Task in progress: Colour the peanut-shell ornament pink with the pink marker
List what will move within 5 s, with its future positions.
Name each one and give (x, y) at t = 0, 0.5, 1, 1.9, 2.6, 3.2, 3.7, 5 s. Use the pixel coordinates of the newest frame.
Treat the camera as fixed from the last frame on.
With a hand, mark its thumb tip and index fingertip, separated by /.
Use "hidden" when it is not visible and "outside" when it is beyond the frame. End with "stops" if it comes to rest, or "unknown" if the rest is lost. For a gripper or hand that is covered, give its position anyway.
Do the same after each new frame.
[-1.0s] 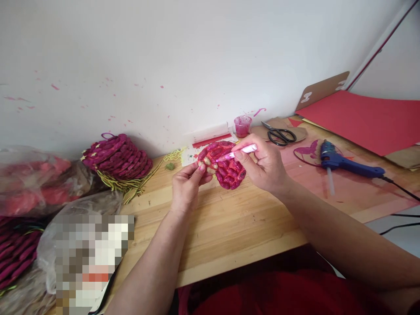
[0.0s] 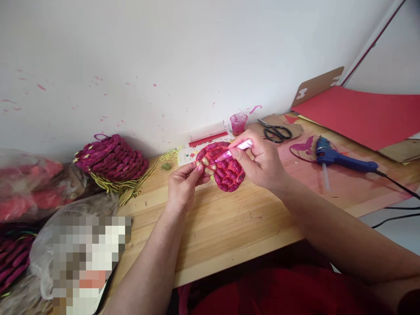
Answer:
pink and white marker: (234, 151) (234, 152) (232, 154) (228, 157) (226, 158) (231, 154) (231, 157) (224, 163)
right hand: (232, 148)/(232, 150) (231, 151)/(232, 152) (229, 155)/(229, 156) (226, 158)/(225, 160) (225, 157)/(225, 160) (229, 153)/(229, 154) (228, 153)/(231, 155) (221, 162)/(223, 165)

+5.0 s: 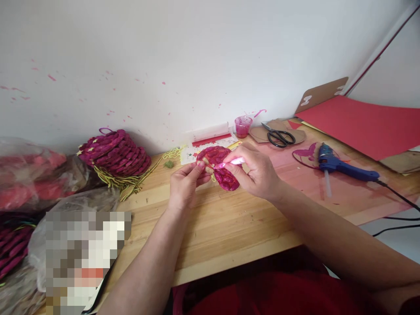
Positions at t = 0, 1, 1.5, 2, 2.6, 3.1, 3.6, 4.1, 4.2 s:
pink and white marker: (230, 164) (229, 166) (228, 166) (227, 167) (259, 120) (246, 111) (243, 117) (249, 126) (237, 151)
right hand: (227, 163)/(228, 165) (225, 166)/(227, 170) (224, 167)/(226, 171) (224, 167)/(226, 171) (255, 114)/(256, 116) (239, 118)/(246, 116) (238, 121)/(246, 120) (244, 116)/(250, 122) (234, 144)/(237, 146)

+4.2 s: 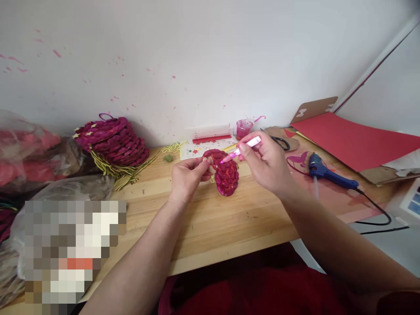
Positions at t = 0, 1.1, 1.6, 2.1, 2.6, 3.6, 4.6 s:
pink and white marker: (241, 150) (234, 162) (234, 161) (234, 165) (232, 167) (232, 167) (238, 160)
right hand: (240, 142)/(241, 145) (233, 161)/(232, 162) (233, 160)/(232, 162) (231, 165)/(231, 167) (230, 168)/(229, 171) (231, 169)/(229, 173) (237, 157)/(237, 159)

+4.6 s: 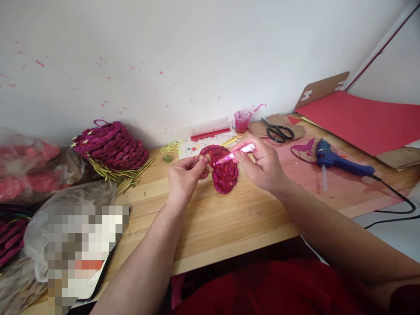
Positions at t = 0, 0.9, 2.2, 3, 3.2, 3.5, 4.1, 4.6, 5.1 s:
pink and white marker: (234, 155) (236, 153) (234, 153) (237, 153) (234, 157) (233, 158) (263, 107) (245, 108) (245, 109)
magenta woven ornament: (222, 169) (223, 168) (223, 168) (223, 169) (222, 168) (222, 169) (219, 164) (216, 159) (218, 158)
right hand: (232, 153)/(233, 154) (234, 148)/(235, 151) (234, 148)/(234, 152) (234, 149)/(235, 154) (230, 154)/(233, 157) (229, 155)/(232, 157) (257, 99)/(261, 106) (242, 113)/(245, 111) (241, 113)/(247, 114)

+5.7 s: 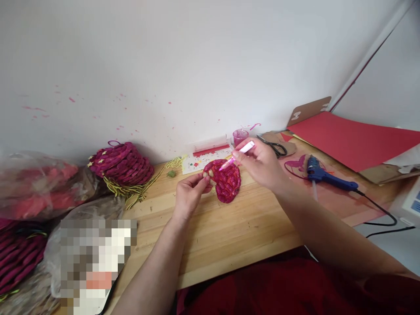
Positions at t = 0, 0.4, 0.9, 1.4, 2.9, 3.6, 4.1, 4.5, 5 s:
pink and white marker: (237, 157) (226, 165) (226, 163) (223, 168) (226, 173) (225, 174) (228, 171) (231, 168) (233, 163)
magenta woven ornament: (224, 179) (223, 181) (222, 182) (223, 185) (224, 183) (223, 185) (223, 185) (226, 186) (227, 187)
right hand: (230, 151)/(236, 151) (221, 163)/(224, 164) (222, 162)/(225, 163) (220, 167)/(222, 169) (223, 175)/(225, 175) (222, 175)/(224, 176) (223, 173)/(226, 175) (229, 166)/(231, 167) (231, 162)/(233, 163)

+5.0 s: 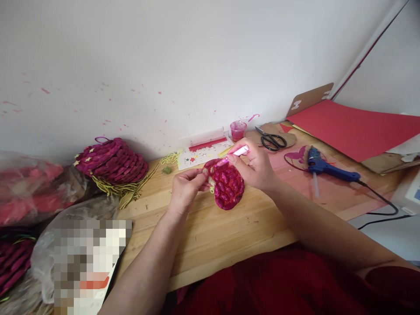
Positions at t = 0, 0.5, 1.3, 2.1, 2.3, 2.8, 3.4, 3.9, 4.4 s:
right hand: (229, 156)/(231, 157) (227, 156)/(231, 157) (223, 164)/(227, 165) (224, 163)/(228, 164) (228, 158)/(231, 160) (226, 162)/(228, 163) (228, 154)/(235, 155) stops

